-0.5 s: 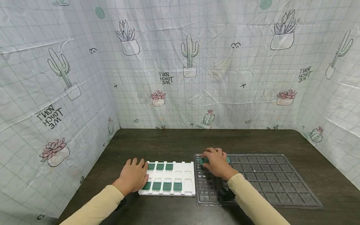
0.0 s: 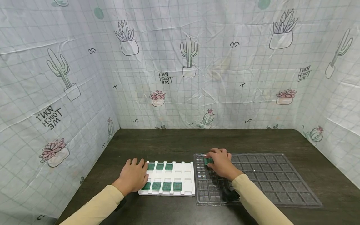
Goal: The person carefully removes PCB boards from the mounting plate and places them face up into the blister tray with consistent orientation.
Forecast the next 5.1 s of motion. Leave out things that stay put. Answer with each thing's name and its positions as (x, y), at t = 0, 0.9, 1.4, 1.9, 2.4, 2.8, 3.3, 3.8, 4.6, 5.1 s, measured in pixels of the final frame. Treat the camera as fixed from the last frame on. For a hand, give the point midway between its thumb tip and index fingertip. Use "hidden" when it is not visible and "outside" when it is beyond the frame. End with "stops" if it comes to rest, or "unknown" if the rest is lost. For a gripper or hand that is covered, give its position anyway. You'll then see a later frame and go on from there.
small green square PCB: (209, 161) (215, 160) (219, 160) (225, 159) (230, 159) (232, 158) stops
right hand: (209, 162) (215, 161) (220, 161) (225, 160) (230, 159) (233, 159) (235, 158) (236, 158) (235, 158) (233, 158)

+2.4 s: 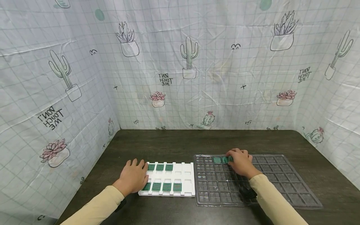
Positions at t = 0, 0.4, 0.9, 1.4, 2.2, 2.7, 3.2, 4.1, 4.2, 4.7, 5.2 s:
right hand: (230, 160) (233, 160) (235, 159) (236, 159) (235, 159) (233, 158) (229, 160) (219, 162) (217, 162) (204, 169) (197, 173)

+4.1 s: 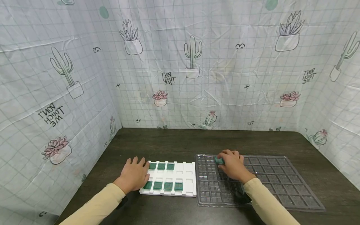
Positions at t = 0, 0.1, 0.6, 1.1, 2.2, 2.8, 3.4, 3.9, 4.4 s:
right hand: (221, 162) (219, 163) (206, 169) (199, 174) (186, 184) (181, 188) stops

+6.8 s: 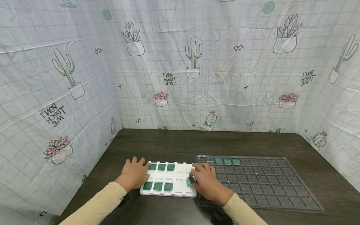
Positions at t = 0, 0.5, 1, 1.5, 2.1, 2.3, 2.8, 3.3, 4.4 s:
small green square PCB: (191, 181) (195, 179) (200, 177) (204, 176) (208, 174) (209, 174) (212, 172) (216, 169) (225, 165)
right hand: (193, 182) (197, 181) (201, 179) (206, 178) (209, 176) (210, 176) (213, 173) (217, 171) (227, 167)

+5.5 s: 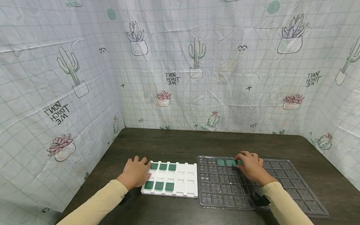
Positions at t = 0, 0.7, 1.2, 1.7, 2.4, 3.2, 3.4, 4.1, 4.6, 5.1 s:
small green square PCB: (239, 162) (242, 162) (245, 161) stops
right hand: (239, 164) (241, 164) (245, 163) (247, 163) (250, 162) (250, 162) (249, 162) (244, 161) (236, 161) (227, 162)

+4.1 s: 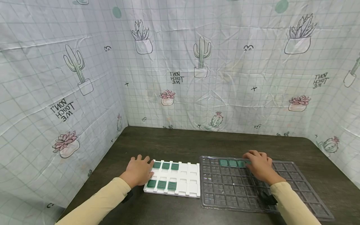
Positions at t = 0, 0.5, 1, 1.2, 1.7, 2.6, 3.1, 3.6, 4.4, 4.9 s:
right hand: (247, 162) (239, 162) (231, 162) (227, 162) (219, 162) (201, 163) (195, 164) (188, 164) (179, 166) (177, 167)

